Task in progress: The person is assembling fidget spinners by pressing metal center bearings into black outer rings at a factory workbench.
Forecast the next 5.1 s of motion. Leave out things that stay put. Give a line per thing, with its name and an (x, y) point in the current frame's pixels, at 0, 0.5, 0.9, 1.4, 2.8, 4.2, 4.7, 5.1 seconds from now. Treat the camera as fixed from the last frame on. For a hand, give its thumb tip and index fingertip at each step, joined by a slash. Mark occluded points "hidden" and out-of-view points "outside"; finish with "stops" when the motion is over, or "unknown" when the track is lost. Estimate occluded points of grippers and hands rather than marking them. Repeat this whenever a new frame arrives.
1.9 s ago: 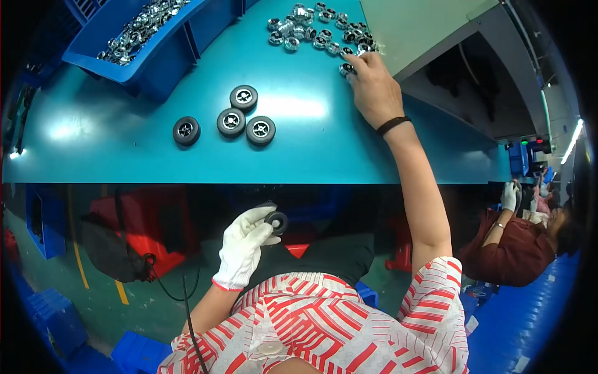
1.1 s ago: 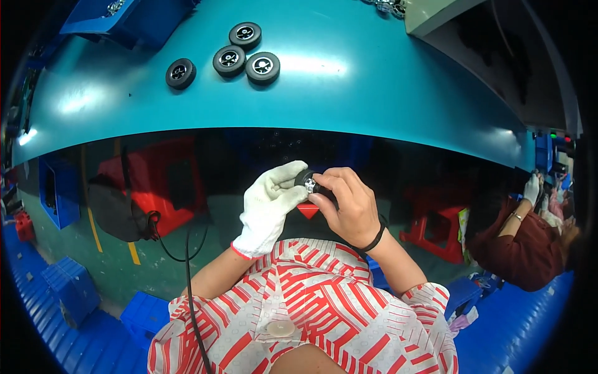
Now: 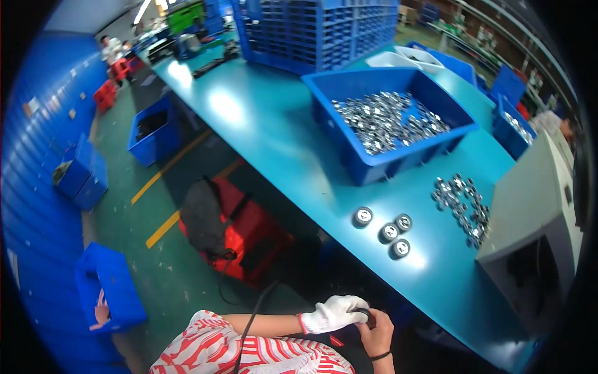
black rubber tire ring: (363, 313) (370, 303) (369, 310) (362, 316) (359, 318) (357, 320) (357, 307) (361, 319)
chrome metal hub: hidden hidden hidden hidden hidden hidden (358, 307) (360, 319)
left hand: (365, 316)/(369, 306) (374, 306)/(373, 304) (368, 314)/(367, 308) (362, 319)/(362, 312) (360, 320)/(359, 315) (357, 321)/(361, 311) (355, 309)/(357, 305) (362, 320)/(366, 311)
right hand: (358, 321)/(369, 312) (371, 315)/(378, 304) (366, 321)/(373, 306) (360, 324)/(364, 311) (355, 326)/(364, 317) (349, 332)/(361, 319) (350, 319)/(364, 304) (352, 329)/(367, 314)

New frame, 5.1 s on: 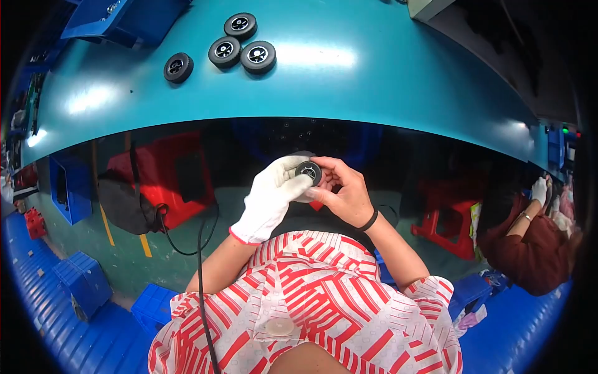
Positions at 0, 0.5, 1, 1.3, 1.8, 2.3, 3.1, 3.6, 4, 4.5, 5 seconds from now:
black rubber tire ring: (308, 173) (304, 177) (308, 177) (308, 177) (304, 178) (311, 173) (305, 173) (306, 175) (303, 177) (301, 178) (310, 75)
chrome metal hub: (308, 174) (308, 175) (308, 177) (309, 179) (306, 179) (311, 173) (305, 167) (306, 175) (303, 176) (301, 179) (293, 141)
left hand: (307, 176)/(309, 158) (310, 181)/(305, 158) (310, 181)/(305, 155) (310, 186)/(302, 159) (307, 188)/(303, 156) (313, 187)/(300, 157) (297, 180)/(297, 157) (300, 184)/(303, 161) (299, 181)/(302, 162) (303, 182)/(303, 164) (294, 173)/(288, 133)
right hand: (309, 192)/(313, 162) (304, 195)/(310, 169) (307, 195)/(313, 164) (315, 177)/(312, 166) (317, 177)/(309, 174) (315, 165)/(312, 166) (312, 183)/(314, 170) (309, 192)/(312, 164) (307, 192)/(309, 163) (306, 194)/(306, 166) (314, 104)/(322, 54)

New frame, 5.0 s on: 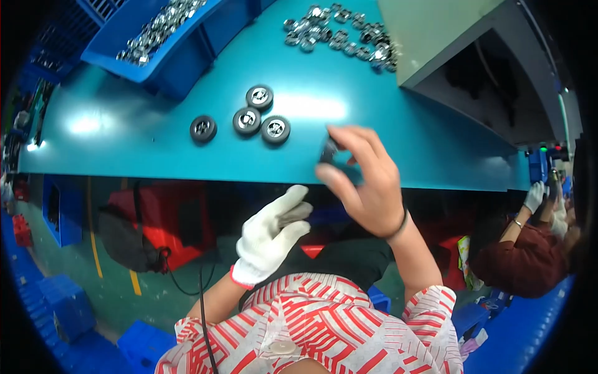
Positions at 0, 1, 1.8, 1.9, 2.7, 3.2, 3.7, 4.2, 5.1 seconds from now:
black rubber tire ring: (329, 151) (291, 97) stops
chrome metal hub: (303, 199) (292, 96) stops
black rubber tire ring: hidden hidden hidden hidden (355, 225) (325, 228) (333, 237) (312, 216) (313, 227)
left hand: (303, 226)/(298, 192) (318, 173)/(308, 141) (313, 178)/(315, 149) (312, 177)/(314, 148) (334, 213)/(344, 186) (313, 217)/(333, 204) (326, 228)/(342, 215) (299, 218)/(314, 195) (308, 229)/(315, 210)
right hand: (326, 171)/(337, 132) (414, 86)/(413, 75) (425, 90)/(431, 75) (427, 88)/(432, 74) (355, 224)/(354, 210) (383, 77)/(376, 59) (384, 71)/(381, 57) (328, 231)/(329, 210) (326, 238)/(332, 219)

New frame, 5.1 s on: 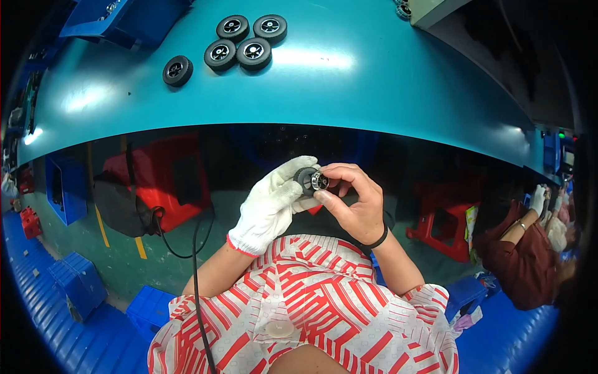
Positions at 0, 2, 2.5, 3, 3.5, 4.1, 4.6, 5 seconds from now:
black rubber tire ring: (306, 180) (303, 192) (308, 199) (306, 194) (304, 184) (304, 185) (301, 177) (300, 176)
chrome metal hub: (319, 180) (305, 192) (309, 200) (306, 202) (304, 186) (303, 181) (301, 178) (300, 175)
left hand: (300, 184)/(310, 161) (316, 211)/(297, 153) (317, 218)/(300, 159) (313, 206)/(307, 171) (311, 189)/(307, 174) (311, 188)/(305, 177) (307, 179)/(307, 173) (302, 177)/(308, 173)
right hand: (322, 194)/(328, 172) (319, 196)/(313, 187) (315, 208)/(313, 203) (317, 199)/(314, 185) (315, 197)/(313, 171) (315, 196)/(313, 178) (315, 189)/(314, 170) (313, 181)/(313, 159)

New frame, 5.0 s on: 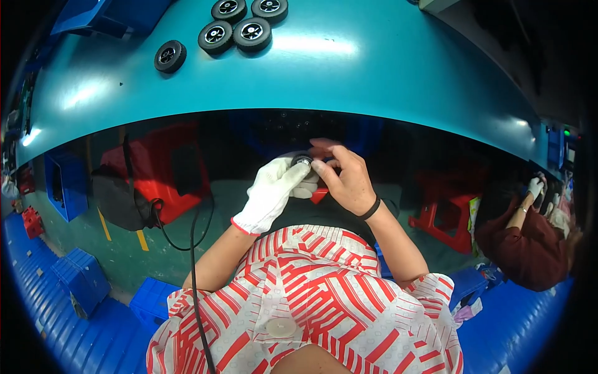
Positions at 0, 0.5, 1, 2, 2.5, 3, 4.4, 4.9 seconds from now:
black rubber tire ring: (302, 164) (302, 166) (303, 169) (304, 169) (303, 168) (314, 167) (308, 174) (313, 179)
chrome metal hub: (303, 163) (304, 169) (303, 168) (304, 168) (303, 168) (313, 169) (308, 174) (313, 177)
left hand: (305, 165)/(310, 161) (307, 172)/(301, 157) (310, 169)/(307, 160) (311, 171)/(307, 154) (310, 169)/(304, 147) (313, 171)/(307, 144) (312, 176)/(302, 151) (316, 180)/(306, 152)
right hand: (316, 169)/(316, 147) (313, 177)/(314, 158) (311, 182)/(315, 162) (307, 185)/(311, 158) (307, 181)/(312, 159) (312, 182)/(325, 155) (307, 190)/(312, 162) (310, 190)/(313, 163)

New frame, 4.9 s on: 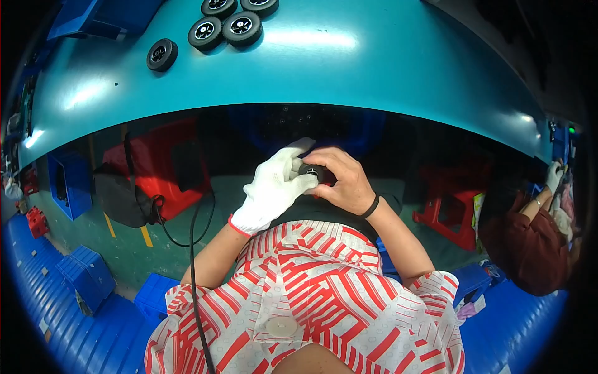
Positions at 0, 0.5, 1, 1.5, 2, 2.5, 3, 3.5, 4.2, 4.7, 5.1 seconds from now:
black rubber tire ring: (312, 174) (306, 165) (309, 163) (311, 164) (312, 168) (305, 169) (310, 167) (324, 170) (308, 166) (303, 170) (303, 171)
left hand: (315, 175)/(305, 147) (308, 170)/(301, 147) (305, 169)/(304, 148) (306, 170)/(306, 154) (308, 179)/(305, 152) (306, 171)/(301, 151) (312, 174)/(302, 152) (285, 157)/(281, 143) (299, 170)/(292, 150) (309, 178)/(304, 156) (309, 179)/(305, 157)
right hand: (309, 186)/(311, 158) (317, 177)/(318, 154) (320, 167)/(315, 156) (318, 159)/(312, 156) (318, 160)/(311, 157) (317, 174)/(313, 153) (309, 181)/(316, 153) (346, 167)/(310, 158) (321, 176)/(306, 153) (315, 171)/(313, 162) (315, 168)/(314, 162)

